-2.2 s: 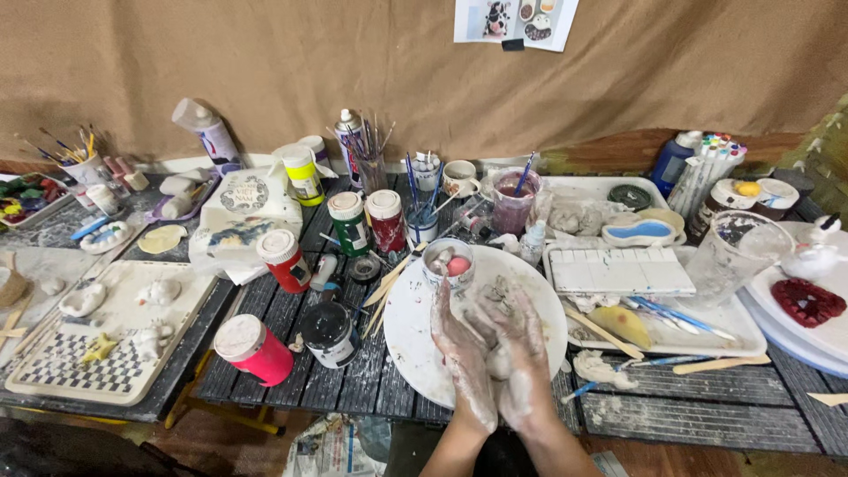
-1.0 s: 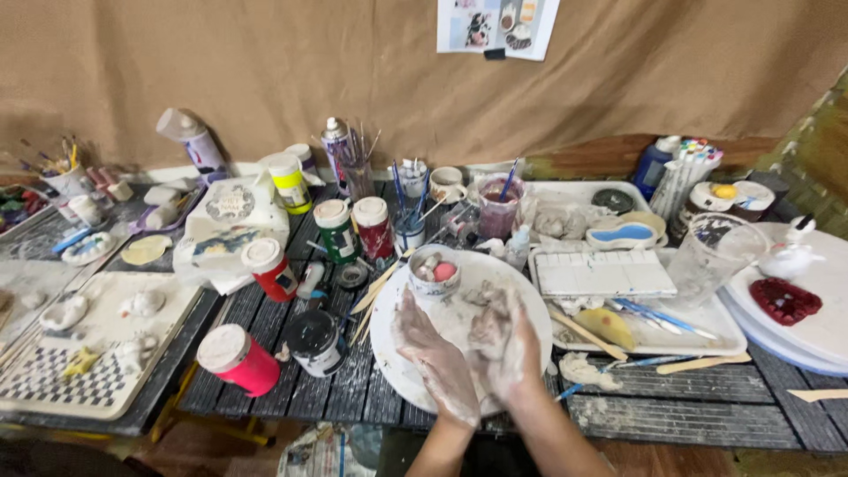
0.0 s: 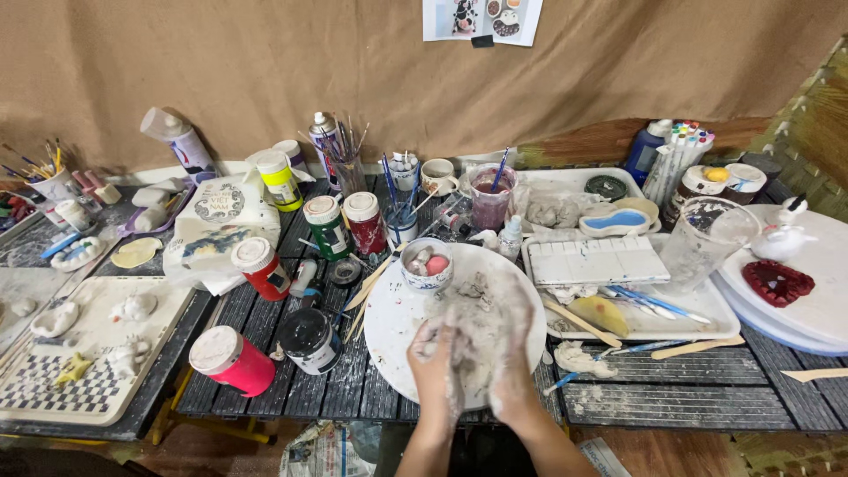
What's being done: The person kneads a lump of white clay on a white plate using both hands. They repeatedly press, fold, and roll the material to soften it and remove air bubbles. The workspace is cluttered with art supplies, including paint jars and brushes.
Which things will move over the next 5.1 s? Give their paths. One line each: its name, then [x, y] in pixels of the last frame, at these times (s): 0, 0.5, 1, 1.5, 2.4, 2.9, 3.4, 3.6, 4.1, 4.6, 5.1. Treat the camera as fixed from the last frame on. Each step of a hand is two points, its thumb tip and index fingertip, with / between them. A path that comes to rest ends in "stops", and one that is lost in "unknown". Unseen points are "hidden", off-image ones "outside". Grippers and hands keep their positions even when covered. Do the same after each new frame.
lump of white clay: [448, 344] [488, 356] [501, 342] [454, 336] [492, 360] [498, 345] [465, 346] [448, 366] [491, 360] [511, 346] [451, 360]
left hand: [454, 319]/[457, 327] [474, 347]/[472, 304] [463, 350]/[431, 307] [469, 327]/[463, 308] [490, 345]/[434, 307] [455, 334]/[435, 301] [461, 318]/[465, 300] [445, 318]/[462, 300] [464, 342]/[426, 315] [480, 339]/[472, 310] [464, 341]/[445, 297]
right hand: [506, 336]/[510, 283] [502, 319]/[479, 305] [519, 305]/[504, 318] [529, 346]/[496, 284] [512, 319]/[490, 324] [527, 309]/[506, 314] [517, 346]/[522, 285] [543, 330]/[544, 277] [525, 323]/[481, 322] [565, 321]/[507, 320] [538, 349]/[548, 289]

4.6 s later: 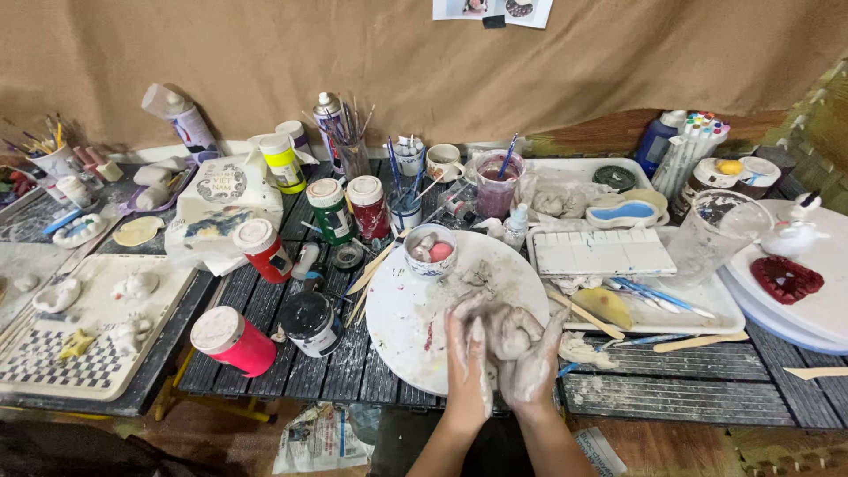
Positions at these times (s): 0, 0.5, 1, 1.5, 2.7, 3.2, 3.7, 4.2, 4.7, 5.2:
lump of white clay: [510, 339] [450, 353] [490, 351] [492, 336] [447, 319] [457, 326] [460, 328] [440, 326] [433, 344] [432, 343]
small clear spray bottle: [515, 224] [515, 224] [515, 224] [515, 224] [539, 267] [482, 325] [476, 332] [539, 229] [515, 213] [511, 235]
left hand: [480, 332]/[471, 303] [463, 334]/[445, 290] [472, 335]/[452, 302] [466, 328]/[465, 302] [423, 307]/[447, 296] [433, 312]/[454, 295] [436, 317]/[446, 300] [447, 316]/[449, 304] [426, 321]/[421, 304] [430, 325]/[429, 296]
right hand: [566, 315]/[507, 313] [539, 342]/[549, 282] [509, 312]/[467, 303] [511, 315]/[500, 300] [526, 298]/[537, 256] [484, 345]/[474, 301] [478, 347]/[468, 312] [529, 235]/[544, 206] [509, 215]/[521, 188] [528, 236]/[555, 200]

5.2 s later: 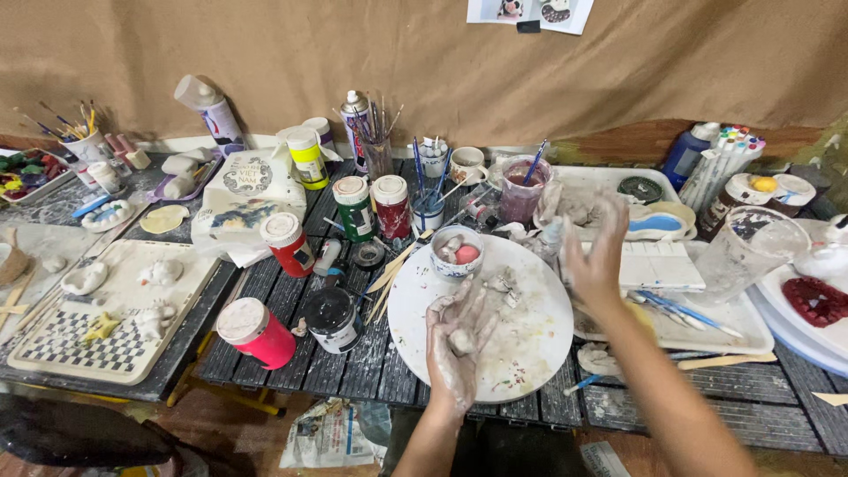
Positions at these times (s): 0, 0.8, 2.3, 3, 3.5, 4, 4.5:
lump of white clay: [461, 341] [523, 342] [511, 359] [475, 342] [462, 342] [506, 356] [503, 360]
left hand: [459, 322]/[460, 293] [459, 324]/[455, 288] [454, 343]/[449, 298] [508, 333]/[491, 315] [479, 327]/[471, 320] [508, 341]/[512, 349] [526, 353]/[521, 342]
right hand: [560, 238]/[592, 204] [536, 309]/[517, 309] [526, 319]/[505, 333] [546, 371]/[515, 302] [603, 367]/[582, 317] [545, 330]/[521, 305] [550, 331]/[519, 307]

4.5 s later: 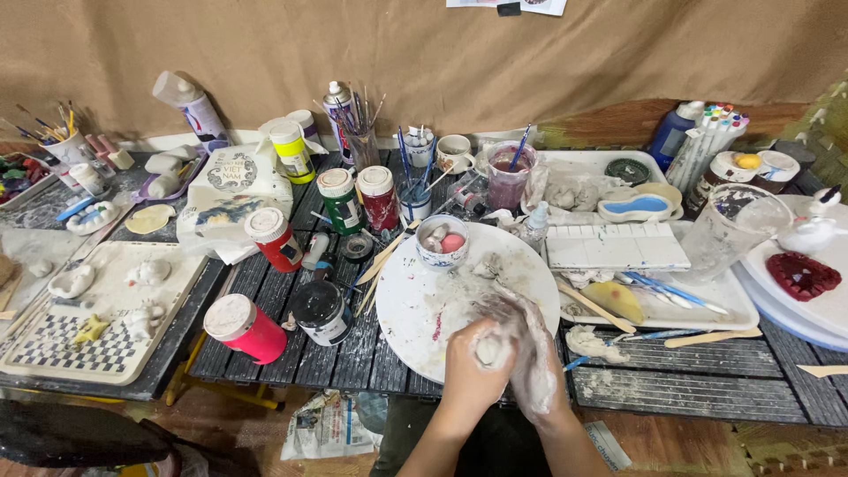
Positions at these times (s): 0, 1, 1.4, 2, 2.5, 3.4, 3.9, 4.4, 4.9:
lump of white clay: [489, 350] [502, 345] [490, 345] [501, 342] [520, 349] [476, 353] [493, 368] [504, 350] [486, 347]
left hand: [511, 342]/[506, 331] [479, 321]/[486, 297] [489, 326]/[494, 298] [438, 318]/[462, 286] [432, 313]/[455, 292] [498, 355]/[502, 330] [465, 337]/[491, 328] [476, 337]/[460, 304] [498, 369]/[470, 318]
right hand: [534, 319]/[505, 297] [508, 333]/[494, 325] [499, 339]/[518, 276] [476, 335]/[482, 311] [493, 338]/[495, 332] [485, 411]/[485, 315] [477, 402]/[461, 328] [482, 362]/[491, 330] [489, 371]/[488, 324]

